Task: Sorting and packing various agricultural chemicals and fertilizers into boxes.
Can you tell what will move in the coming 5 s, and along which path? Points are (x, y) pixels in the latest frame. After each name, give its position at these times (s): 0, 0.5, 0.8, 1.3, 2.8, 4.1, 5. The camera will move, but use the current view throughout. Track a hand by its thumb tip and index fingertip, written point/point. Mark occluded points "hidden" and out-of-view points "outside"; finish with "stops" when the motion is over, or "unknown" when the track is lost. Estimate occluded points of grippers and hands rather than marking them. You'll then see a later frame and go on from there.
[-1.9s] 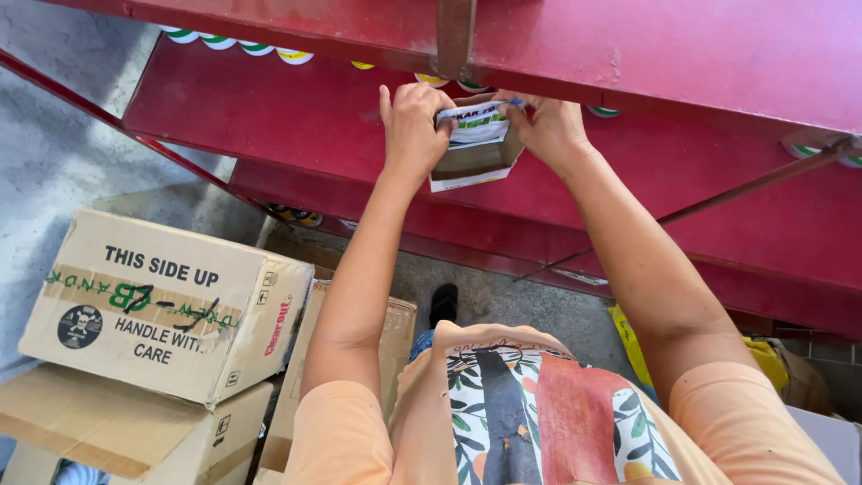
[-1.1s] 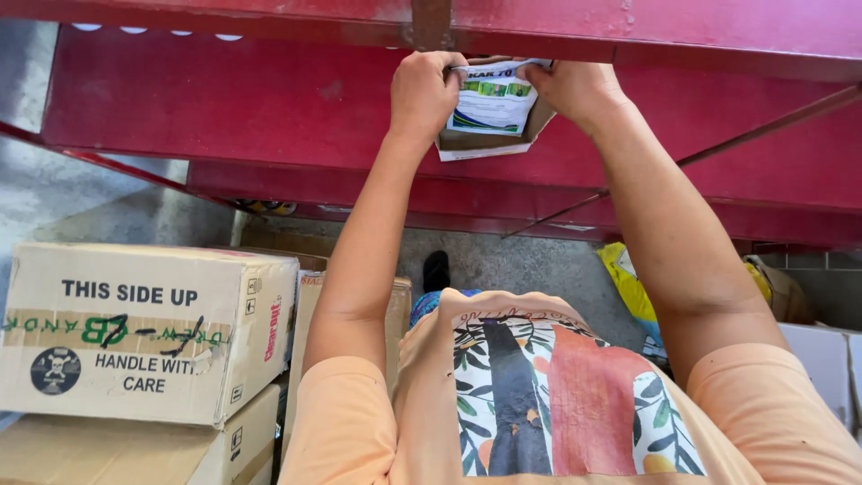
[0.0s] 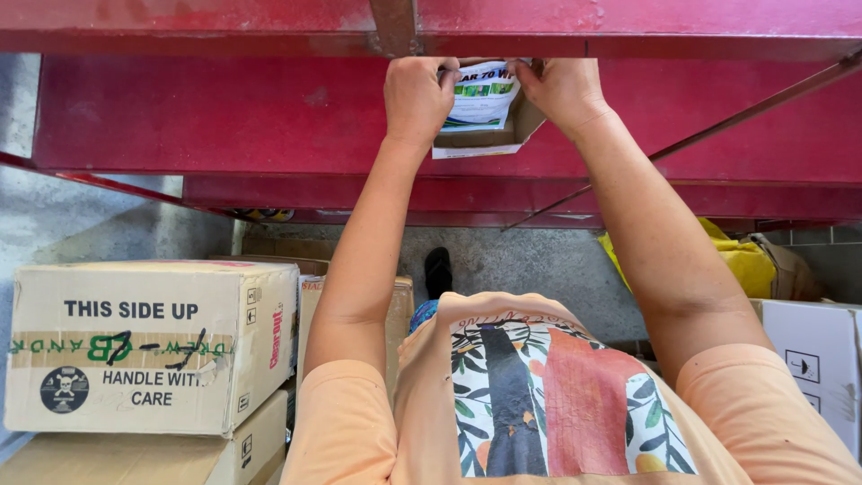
left hand: (458, 68)/(456, 63) (448, 69)/(448, 60) (453, 93)/(446, 66) (461, 269)/(449, 253) outside outside outside
right hand: (513, 64)/(522, 49) (512, 59)/(509, 47) (521, 89)/(521, 63) (508, 267)/(509, 243) outside outside outside

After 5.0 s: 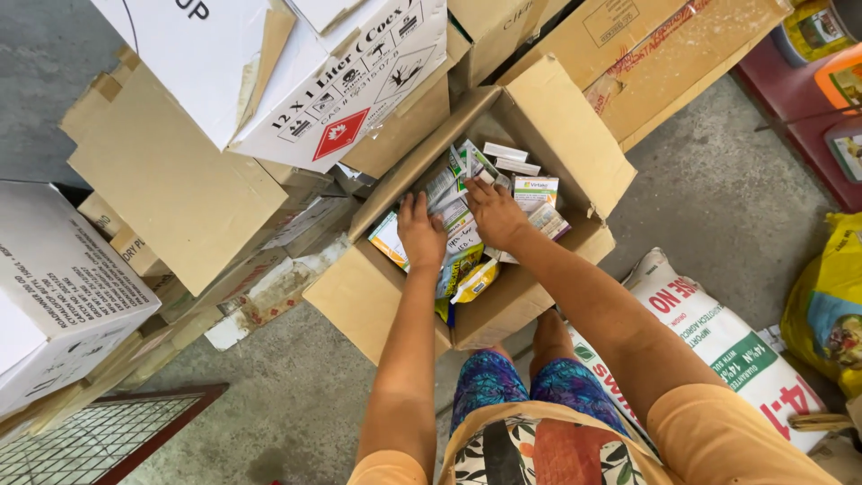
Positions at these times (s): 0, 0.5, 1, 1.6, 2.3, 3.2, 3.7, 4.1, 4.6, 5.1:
white SKAR 70 WP sachet: hidden (481, 198) (589, 176) (773, 231) outside outside outside outside outside outside
left hand: (440, 217)/(423, 192) (470, 231)/(466, 218) (563, 184)/(564, 182) (846, 243)/outside outside outside outside outside outside outside
right hand: (481, 224)/(469, 194) (521, 257)/(508, 219) (641, 224)/(667, 178) (839, 258)/(850, 240) outside outside outside outside outside outside

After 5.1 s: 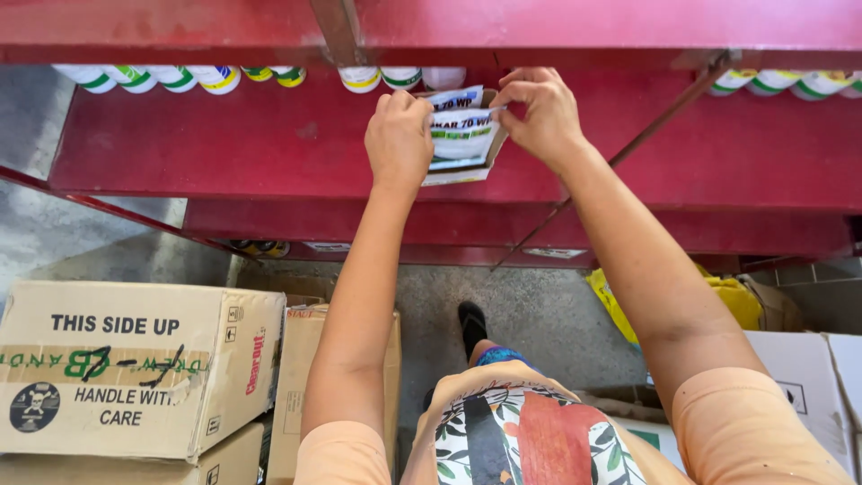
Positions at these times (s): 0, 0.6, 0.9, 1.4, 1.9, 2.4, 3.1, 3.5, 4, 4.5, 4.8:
left hand: (429, 118)/(428, 113) (437, 106)/(436, 102) (438, 106)/(438, 109) (438, 104)/(444, 106) (446, 164)/(438, 147) (458, 358)/(452, 348) outside outside outside outside outside
right hand: (499, 112)/(496, 103) (488, 103)/(493, 90) (486, 101)/(491, 85) (493, 108)/(492, 91) (504, 154)/(513, 127) (499, 353)/(516, 329) outside outside outside outside outside

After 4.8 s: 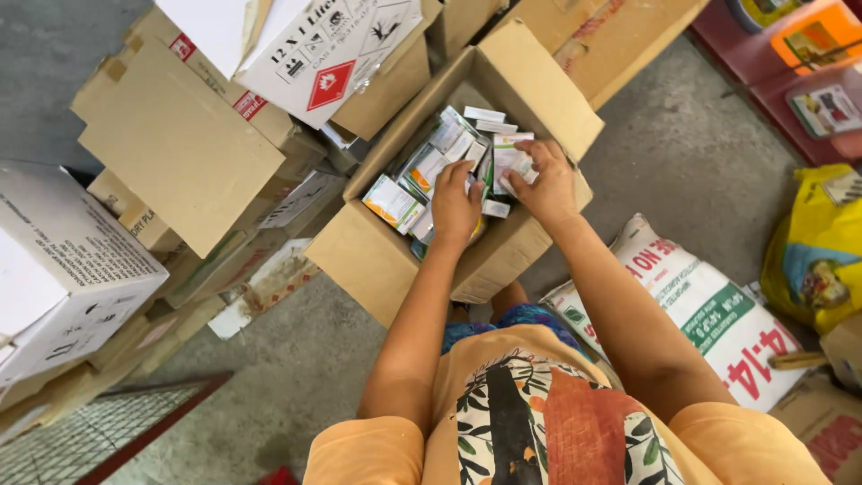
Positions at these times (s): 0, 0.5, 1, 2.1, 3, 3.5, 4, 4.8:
white SKAR 70 WP sachet: hidden hidden hidden (562, 170) (824, 159) outside outside outside
left hand: (479, 185)/(472, 164) (436, 167)/(426, 142) (424, 168)/(421, 148) (526, 180)/(503, 126) (820, 149)/(826, 134) outside outside outside
right hand: (507, 172)/(519, 145) (443, 155)/(435, 129) (445, 145)/(433, 131) (610, 175)/(608, 154) outside outside outside outside

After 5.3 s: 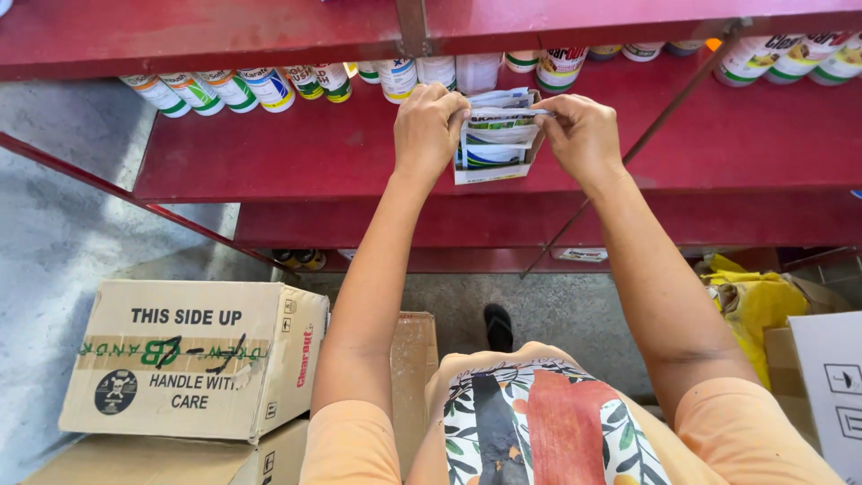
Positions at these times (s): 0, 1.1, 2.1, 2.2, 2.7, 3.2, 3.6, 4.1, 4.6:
left hand: (468, 110)/(464, 110) (454, 105)/(455, 107) (459, 124)/(456, 111) (463, 141)/(457, 128) (480, 252)/(477, 245) (535, 299)/(530, 283) (594, 393)/(588, 379) outside outside
right hand: (540, 115)/(538, 103) (518, 114)/(516, 112) (529, 110)/(530, 98) (534, 126)/(537, 113) (534, 248)/(537, 241) (562, 300)/(573, 286) (632, 407)/(640, 393) outside outside

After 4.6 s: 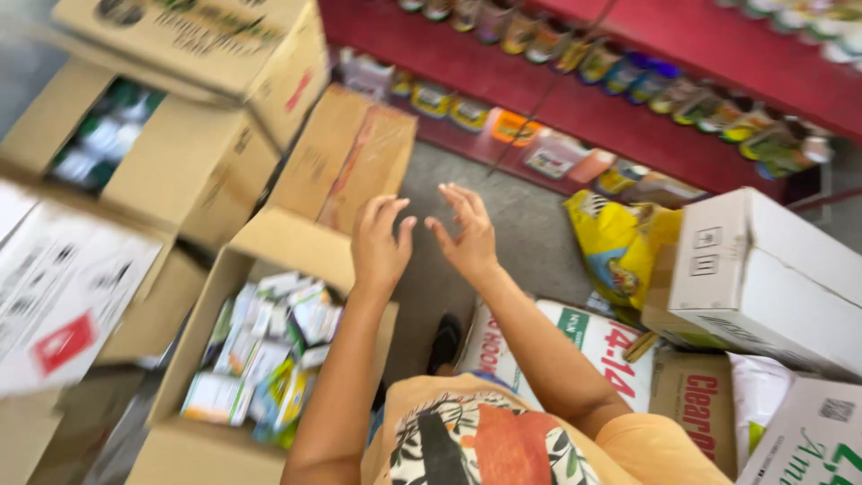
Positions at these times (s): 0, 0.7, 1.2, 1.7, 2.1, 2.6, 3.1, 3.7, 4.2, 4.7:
purple and pale yellow foil sachet: hidden hidden hidden hidden hidden (211, 334) (283, 291) (416, 266) (553, 169) (592, 90)
left hand: (409, 219)/(403, 202) (244, 349)/(218, 339) (233, 362)/(207, 354) (223, 339)/(195, 329) (229, 336)/(208, 329) (220, 365)/(219, 366) (260, 297)/(263, 283) (402, 251)/(401, 232) (542, 168)/(540, 158) (584, 79)/(584, 69)
right hand: (429, 220)/(443, 186) (256, 333)/(234, 302) (246, 329)/(227, 311) (233, 307)/(213, 301) (233, 309)/(222, 313) (221, 326)/(201, 326) (340, 299)/(334, 290) (446, 242)/(443, 230) (586, 158)/(588, 150) (621, 86)/(626, 71)

